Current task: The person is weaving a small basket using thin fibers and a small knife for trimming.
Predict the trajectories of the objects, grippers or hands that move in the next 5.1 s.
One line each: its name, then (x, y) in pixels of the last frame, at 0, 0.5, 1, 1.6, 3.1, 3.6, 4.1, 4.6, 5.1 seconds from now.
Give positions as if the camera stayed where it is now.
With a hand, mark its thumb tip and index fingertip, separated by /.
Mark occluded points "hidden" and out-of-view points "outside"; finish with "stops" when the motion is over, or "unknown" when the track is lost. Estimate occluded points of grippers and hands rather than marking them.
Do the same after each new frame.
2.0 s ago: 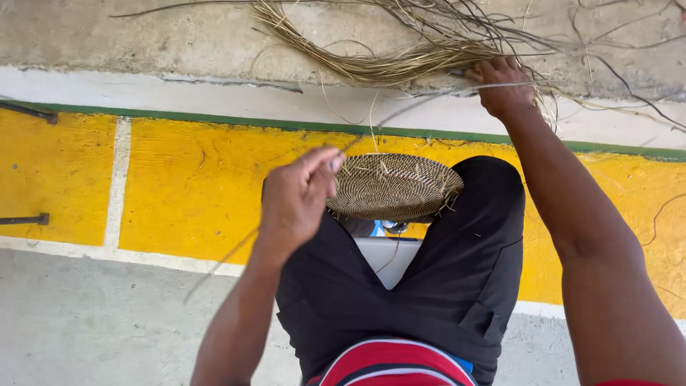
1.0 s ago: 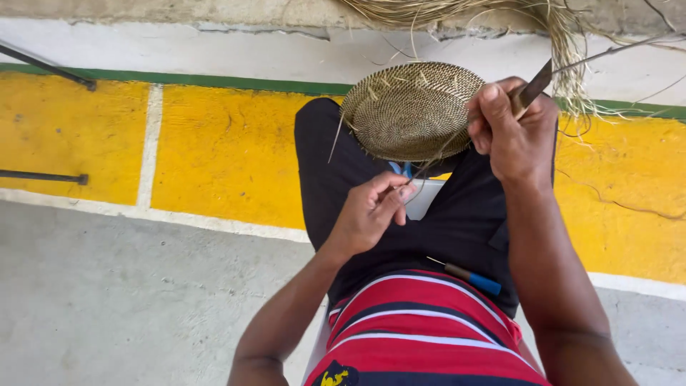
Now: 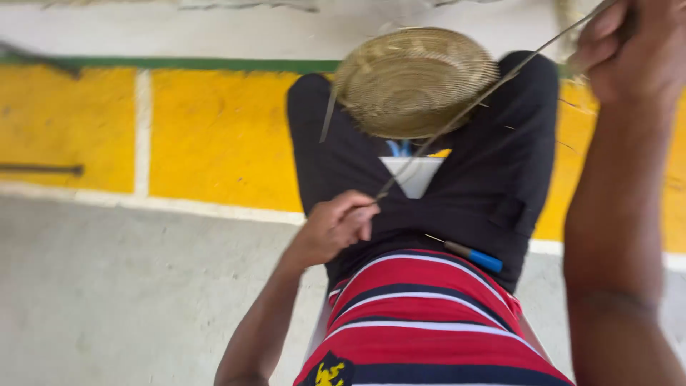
small wooden-handled knife: (627, 21) (464, 161) (439, 188) hidden (456, 189) (476, 185) (481, 184) (457, 184) (543, 94)
long dark fiber strand: (472, 107) (439, 136) (452, 142) (405, 200) (475, 134) (482, 154) (468, 146) (470, 146) (480, 152)
left hand: (364, 209)/(372, 210) (405, 191)/(410, 196) (415, 200)/(421, 205) (396, 218)/(404, 225) (429, 212)/(434, 204) (440, 212)/(444, 201) (427, 201)/(431, 203) (424, 201)/(431, 215) (410, 229)/(413, 231)
right hand: outside/(618, 34) (463, 161)/(473, 157) (426, 200)/(440, 181) (479, 185)/(502, 161) (443, 204)/(461, 180) (465, 203)/(485, 175) (470, 189)/(489, 171) (442, 196)/(461, 175) (498, 101)/(493, 115)

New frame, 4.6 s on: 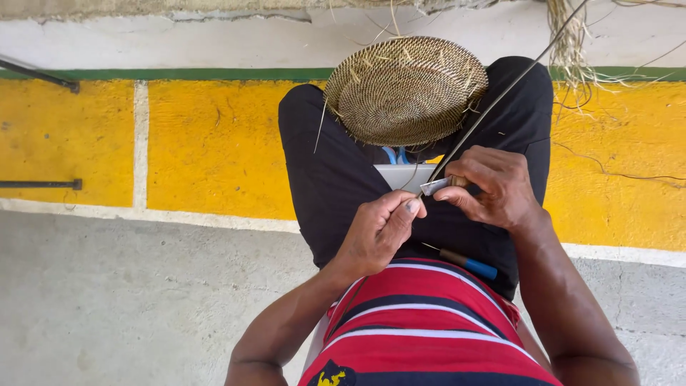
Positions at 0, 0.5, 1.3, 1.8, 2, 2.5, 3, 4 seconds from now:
small wooden-handled knife: (448, 183) (531, 91) (445, 182) (462, 185) (467, 186) (477, 190) (537, 153) (544, 134)
long dark fiber strand: (459, 145) (470, 151) (453, 147) (472, 151) (483, 148) (489, 156) (466, 167) (443, 170)
left hand: (414, 201)/(423, 215) (403, 229)/(406, 231) (426, 197)/(433, 196) (439, 207)/(445, 207) (443, 209)/(450, 209) (448, 214)/(455, 216) (434, 211)/(444, 205) (420, 215)/(422, 197)
right hand: (433, 196)/(452, 174) (487, 99)/(483, 114) (431, 194)/(448, 173) (444, 203)/(465, 177) (447, 208)/(471, 180) (461, 209)/(485, 178) (516, 168)/(539, 152) (526, 147)/(542, 147)

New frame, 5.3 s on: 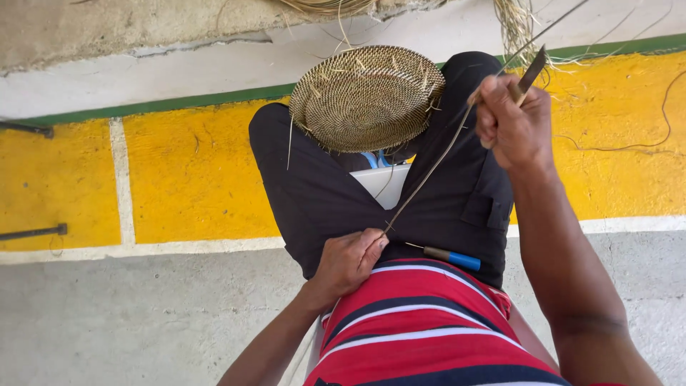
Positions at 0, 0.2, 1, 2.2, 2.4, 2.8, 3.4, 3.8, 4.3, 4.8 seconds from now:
small wooden-handled knife: (524, 85) (497, 129) (438, 170) (446, 166) (447, 167) (459, 169) (475, 168) (632, 78) (578, 68) (479, 145)
long dark fiber strand: (437, 164) (433, 165) (439, 149) (441, 144) (437, 153) (446, 157) (460, 159) (418, 166) (434, 171) (445, 146)
left hand: (385, 241)/(384, 233) (410, 209)/(415, 199) (419, 185)/(419, 189) (418, 183)/(421, 167) (417, 189)/(417, 166) (422, 197)/(421, 173) (431, 200)/(430, 179) (400, 201)/(404, 177) (374, 230)/(381, 223) (437, 163)/(444, 166)
right hand: (487, 86)/(479, 106) (462, 128)/(454, 143) (428, 186)/(444, 162) (430, 177)/(454, 160) (427, 182)/(454, 160) (439, 182)/(466, 158) (456, 185)/(484, 159) (597, 110)/(590, 124) (531, 68)/(523, 85) (455, 154)/(456, 141)

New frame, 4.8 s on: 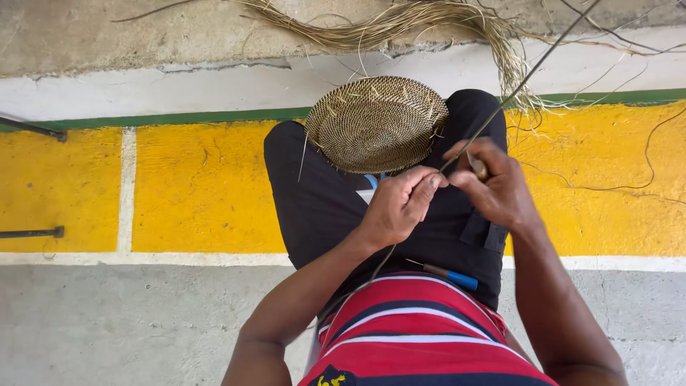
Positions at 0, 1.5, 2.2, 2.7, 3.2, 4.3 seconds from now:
small wooden-handled knife: (476, 166) (488, 170) (470, 181) (501, 151) (466, 150) (473, 159)
long dark fiber strand: (445, 166) (430, 181) (438, 185) (420, 174) (418, 178) (440, 162)
left hand: (438, 180)/(444, 185) (419, 200)/(425, 198) (428, 202)/(430, 185) (412, 194)/(416, 183) (411, 193)/(420, 199) (433, 173)/(444, 184)
right hand: (455, 174)/(455, 163) (470, 183)/(491, 174) (452, 193)/(481, 172) (507, 160)/(511, 160) (450, 166)/(465, 159) (459, 162)/(481, 150)

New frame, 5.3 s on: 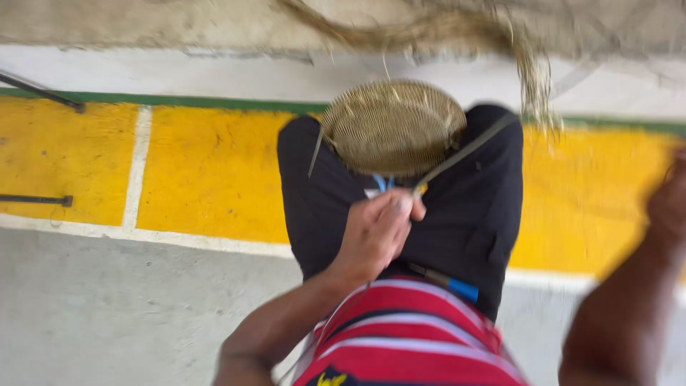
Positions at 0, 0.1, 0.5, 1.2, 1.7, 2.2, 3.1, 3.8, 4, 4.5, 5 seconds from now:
small wooden-handled knife: (569, 146) (577, 144) (470, 180) (672, 104) (468, 176) (596, 126) (478, 175) (503, 183) (537, 174) (474, 192) hidden
long dark fiber strand: (422, 182) (420, 179) (441, 193) (382, 192) (433, 190) (430, 198) (432, 202) (456, 208) (452, 212) (354, 250) (336, 259)
left hand: (397, 198)/(412, 215) (412, 194)/(426, 210) (437, 204)/(445, 207) (377, 210)/(390, 209) (428, 195)/(441, 212) (418, 207)/(429, 222) (448, 192)/(459, 199) (457, 214)/(468, 221) (440, 224)/(451, 229) (447, 209)/(456, 211) (425, 223)/(431, 223)
right hand: (601, 153)/(611, 151) (561, 153)/(564, 159) (446, 192)/(476, 172) (625, 158)/(629, 145) (442, 188)/(465, 170) (573, 124)/(553, 113) (459, 182)/(482, 166) (476, 200)/(514, 170) (531, 181)/(549, 164) (463, 198)/(489, 181) (566, 167)/(575, 166)

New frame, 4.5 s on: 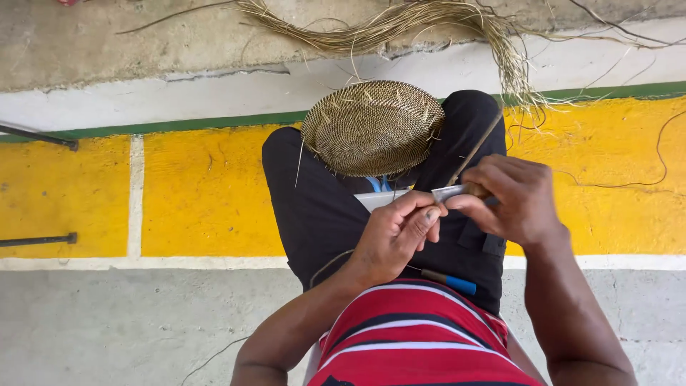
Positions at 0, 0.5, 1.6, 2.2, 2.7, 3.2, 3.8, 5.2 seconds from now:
small wooden-handled knife: (461, 191) hidden hidden (390, 215) (563, 175) (563, 156) (488, 160) (476, 157)
long dark fiber strand: (345, 254) (328, 264) (360, 267) (277, 89) (422, 152) (261, 188) (267, 230) (438, 171)
left hand: (434, 210)/(444, 211) (413, 225)/(420, 224) (344, 281)/(343, 276) (189, 21)/(220, 32) outside/(5, 93) (47, 256)/(66, 250) (346, 180)/(340, 169) (434, 176)/(438, 178)
right hand: (451, 198)/(475, 179) (551, 162)/(561, 161) unknown

